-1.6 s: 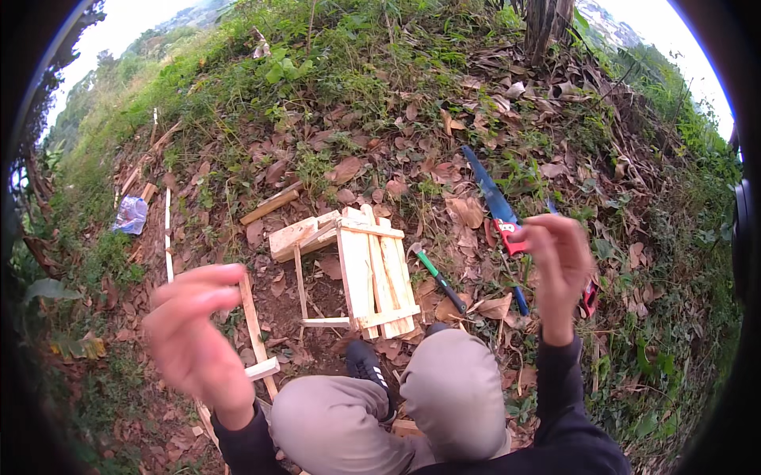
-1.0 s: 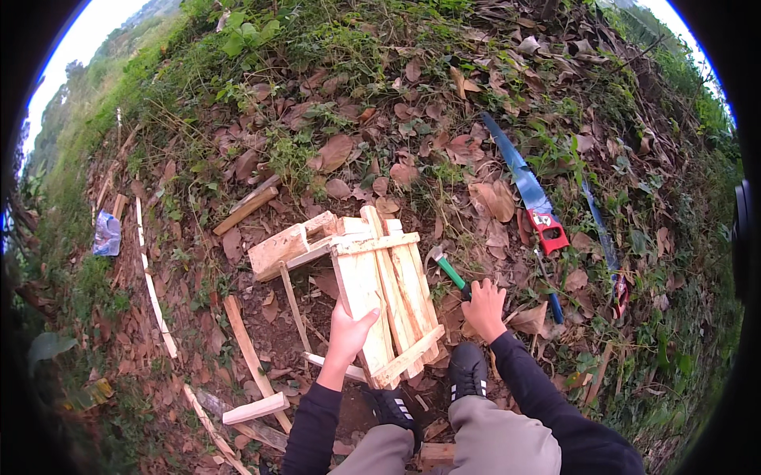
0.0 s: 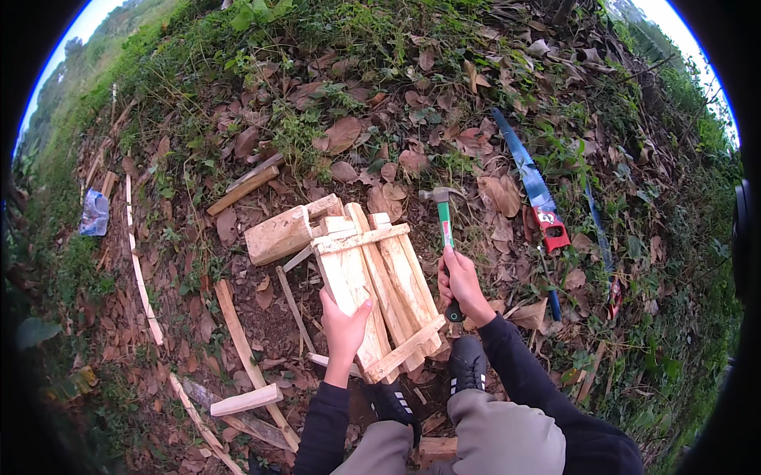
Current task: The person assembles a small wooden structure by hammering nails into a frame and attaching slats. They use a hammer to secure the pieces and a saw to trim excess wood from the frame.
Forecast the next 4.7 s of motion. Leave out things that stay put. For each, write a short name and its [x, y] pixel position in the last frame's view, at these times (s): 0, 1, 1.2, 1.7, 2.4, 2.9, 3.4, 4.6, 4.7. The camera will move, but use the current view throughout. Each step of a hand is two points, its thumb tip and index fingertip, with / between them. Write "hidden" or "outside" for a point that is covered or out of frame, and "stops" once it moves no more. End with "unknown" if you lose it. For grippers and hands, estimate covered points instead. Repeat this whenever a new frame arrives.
slatted wooden structure with frame: [369, 294] [329, 302] [328, 292] [339, 297] [342, 296] [343, 294] [338, 297] [330, 300] [330, 298]
green-handled claw hammer: [447, 237] [444, 251] [445, 255] [445, 258] [416, 267] [399, 245] [388, 249] [387, 259] [428, 235]
left hand: [368, 301]/[337, 283] [334, 310]/[311, 287] [338, 297]/[315, 266] [348, 296]/[318, 264] [349, 298]/[319, 257] [349, 299]/[327, 270] [342, 300]/[322, 275] [335, 303]/[318, 284] [331, 304]/[312, 280]
right hand: [447, 246]/[441, 267] [452, 283]/[462, 290] [450, 291]/[459, 295] [450, 295]/[458, 293] [424, 303]/[432, 303] [398, 273]/[401, 282] [392, 272]/[396, 283] [391, 269]/[393, 286] [425, 244]/[415, 263]

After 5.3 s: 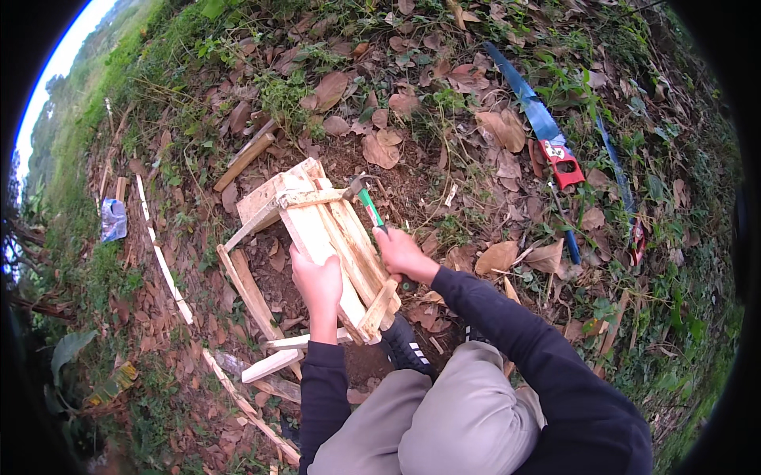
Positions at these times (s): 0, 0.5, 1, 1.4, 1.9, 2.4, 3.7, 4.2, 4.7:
green-handled claw hammer: [373, 215] [394, 191] [393, 219] [388, 213] [405, 187] [370, 211] [397, 209] [400, 161] [432, 169]
left hand: [330, 255]/[311, 237] [324, 258]/[304, 241] [339, 248]/[309, 233] [318, 245]/[284, 221] [331, 240]/[297, 212] stops
right hand: [376, 228]/[381, 244] [394, 199]/[394, 221] [393, 232]/[400, 247] [390, 227]/[398, 243] [398, 203]/[392, 222] [372, 221]/[380, 239] [399, 222]/[405, 240] [401, 183]/[399, 211] [429, 174]/[414, 190]

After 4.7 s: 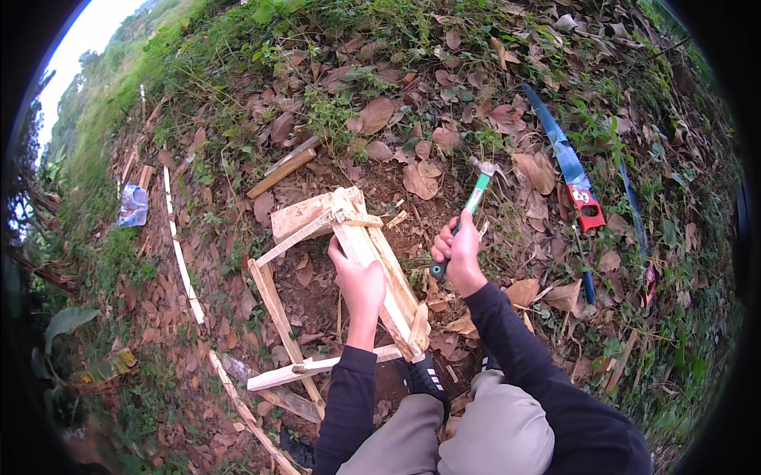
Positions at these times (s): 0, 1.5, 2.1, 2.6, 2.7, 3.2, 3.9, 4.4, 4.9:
slatted wooden structure with frame: [376, 275] [371, 277] [373, 277] [339, 263] [350, 272] [376, 278] [374, 285] stops
green-handled claw hammer: [472, 204] [492, 194] [472, 253] [509, 252] [512, 254] [482, 249] [432, 253] [426, 234] [452, 251]
left hand: [368, 260]/[338, 234] [366, 265]/[333, 242] [368, 268]/[337, 236] [362, 297]/[357, 255] [381, 307]/[385, 277] [411, 302]/[420, 278] [434, 320]/[419, 278] [431, 320]/[416, 277] [421, 319]/[404, 282]
right hand: [468, 208]/[454, 223] [485, 203]/[466, 220] [466, 271]/[474, 283] [500, 271]/[507, 283] [502, 272]/[508, 284] [490, 275]/[497, 289] [457, 262]/[472, 254] [445, 250]/[460, 244] [459, 258]/[474, 243]

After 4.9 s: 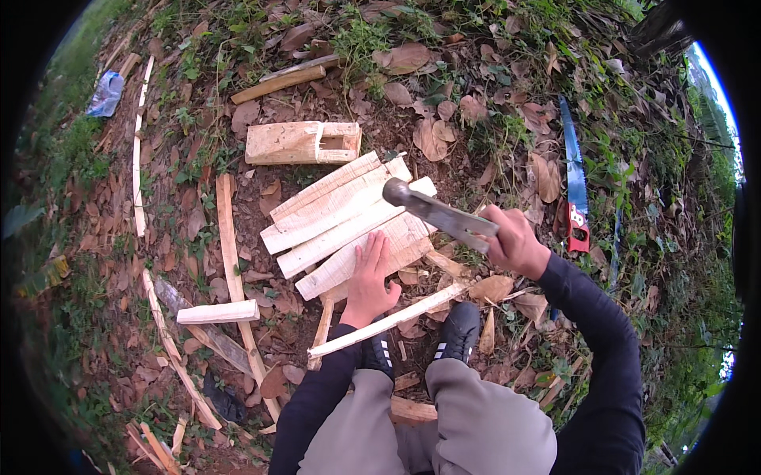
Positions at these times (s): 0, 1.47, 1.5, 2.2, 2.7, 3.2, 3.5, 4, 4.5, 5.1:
slatted wooden structure with frame: [353, 232] [366, 241] [363, 240] [325, 204] [300, 166] [335, 179] [369, 213] stops
green-handled claw hammer: [461, 226] [514, 285] [513, 286] [493, 283] [476, 279] [477, 278] [477, 261] [446, 200] [480, 182] [452, 195]
left hand: [391, 286]/[385, 241] [444, 265]/[438, 240] [440, 262]/[433, 238] [233, 73]/[259, 75] [295, 161]/[281, 122] [344, 159]/[339, 112] [374, 188]/[352, 152] [379, 198]/[372, 173] stops
right hand: [468, 236]/[486, 226] [503, 305]/[495, 320] [503, 307]/[494, 322] [487, 311]/[481, 322] [470, 305]/[467, 316] [470, 305]/[467, 315] [469, 292]/[463, 300] [447, 230]/[441, 246] [473, 207]/[460, 231] [452, 226]/[457, 238]

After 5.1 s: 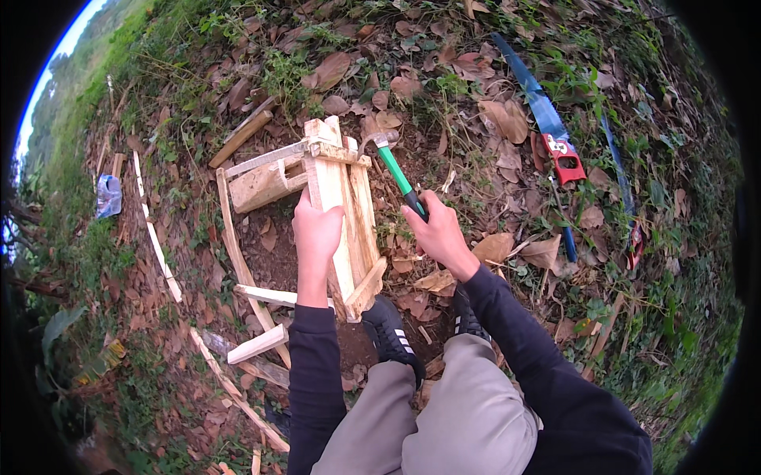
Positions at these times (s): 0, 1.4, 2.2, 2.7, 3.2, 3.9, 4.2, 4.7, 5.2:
slatted wooden structure with frame: [340, 218] [350, 219] [343, 221] [335, 224] [334, 226] [333, 228] [333, 232] [336, 233] [330, 230]
green-handled claw hammer: [398, 176] [405, 171] [387, 193] [381, 183] [397, 158] [395, 169] [380, 168] [430, 147] [475, 220]
left hand: [336, 206]/[326, 185] [344, 202]/[334, 177] [337, 203]/[328, 183] [327, 212]/[318, 194] [325, 215]/[317, 199] [323, 218]/[313, 205] [319, 218]/[309, 208] [323, 219]/[312, 209] [314, 219]/[306, 204]
right hand: [408, 204]/[421, 213] [406, 204]/[417, 208] [395, 219]/[408, 226] [391, 211]/[404, 215] [388, 199]/[396, 206] [385, 206]/[396, 209] [383, 198]/[393, 207] [415, 168]/[405, 190] [473, 241]/[474, 262]

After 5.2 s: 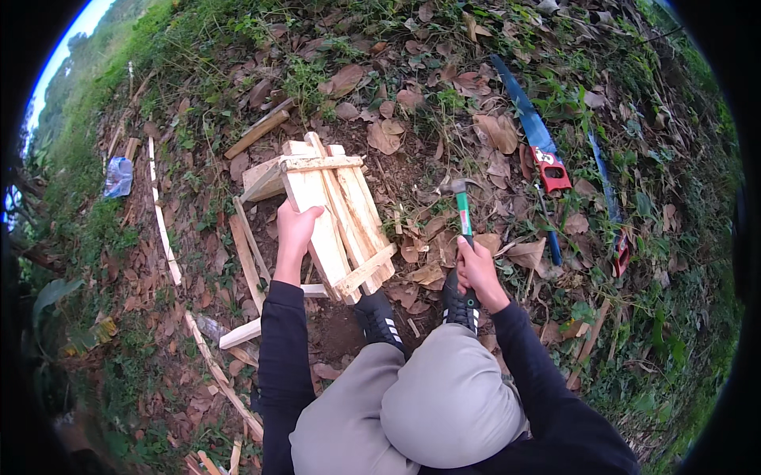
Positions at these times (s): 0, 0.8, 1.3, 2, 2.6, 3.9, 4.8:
slatted wooden structure with frame: [333, 218] [349, 155] [399, 188] [366, 214] [378, 212] [355, 228] [355, 228]
green-handled claw hammer: [465, 221] [522, 257] [547, 248] [524, 260] [494, 201] [485, 228] [485, 228]
left hand: [319, 207]/[314, 194] [314, 183]/[307, 137] [387, 229]/[426, 219] [341, 237]/[368, 235] [331, 233]/[332, 225] [287, 160]/[278, 119] unknown
right hand: [461, 236]/[462, 255] [507, 274]/[509, 288] [531, 261]/[529, 274] [508, 275]/[509, 287] [502, 226]/[511, 219] [600, 215]/[601, 195] [334, 162]/[367, 147]

